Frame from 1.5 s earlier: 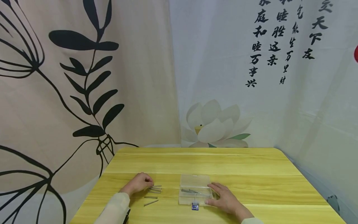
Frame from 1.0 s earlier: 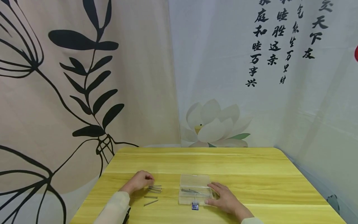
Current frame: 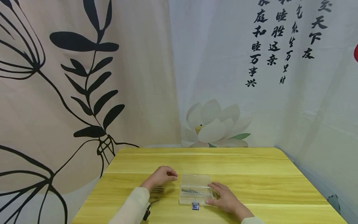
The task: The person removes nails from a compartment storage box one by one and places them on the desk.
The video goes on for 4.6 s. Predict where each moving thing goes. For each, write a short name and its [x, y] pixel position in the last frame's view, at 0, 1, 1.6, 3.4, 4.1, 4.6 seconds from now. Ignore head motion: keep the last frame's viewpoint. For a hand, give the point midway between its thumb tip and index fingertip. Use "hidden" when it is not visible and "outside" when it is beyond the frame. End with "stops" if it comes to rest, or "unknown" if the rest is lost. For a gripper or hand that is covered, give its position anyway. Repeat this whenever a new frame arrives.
left hand: [174, 177] [190, 183] [192, 187] [192, 192] [191, 185] [186, 180]

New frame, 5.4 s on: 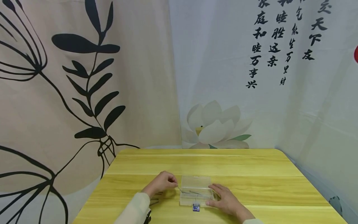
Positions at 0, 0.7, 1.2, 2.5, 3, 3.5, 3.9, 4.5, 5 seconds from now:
silver metal nail: [182, 190] [174, 185] [160, 182] [157, 185] stops
left hand: [174, 185] [165, 181] [152, 179] [155, 178] [172, 176] [186, 180] [192, 186] [194, 190] [194, 191]

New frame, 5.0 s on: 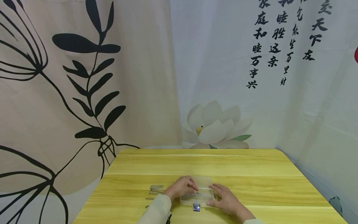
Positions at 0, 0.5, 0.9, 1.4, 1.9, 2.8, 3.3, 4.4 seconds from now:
left hand: [194, 191] [194, 192] [193, 193] [193, 194] [193, 194] [193, 194] [192, 194] [187, 187]

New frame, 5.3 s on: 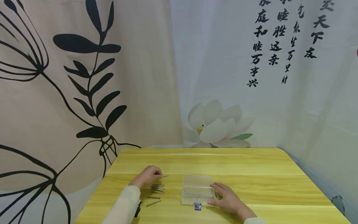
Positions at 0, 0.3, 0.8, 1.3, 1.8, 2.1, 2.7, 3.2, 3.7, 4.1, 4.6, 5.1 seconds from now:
silver metal nail: [163, 177] [160, 179] [159, 181] stops
left hand: [159, 177] [154, 179] [154, 181] [155, 182] [162, 175] [173, 174] [194, 182] [198, 186] [198, 190] [198, 191] stops

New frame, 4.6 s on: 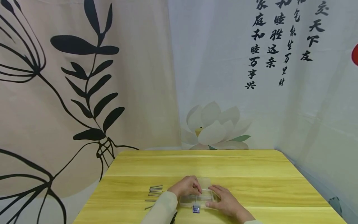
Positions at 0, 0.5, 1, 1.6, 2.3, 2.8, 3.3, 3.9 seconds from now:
silver metal nail: hidden hidden hidden [203, 192] [190, 182] [171, 178] [159, 180] [157, 184]
left hand: [197, 194] [198, 195] [198, 196] [198, 192] [182, 182] [164, 179] [152, 181] [150, 184]

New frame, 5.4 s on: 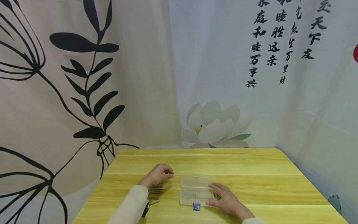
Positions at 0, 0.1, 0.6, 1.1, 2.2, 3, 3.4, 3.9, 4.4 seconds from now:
left hand: [170, 175] [173, 176] [182, 182] [185, 187] [187, 191] stops

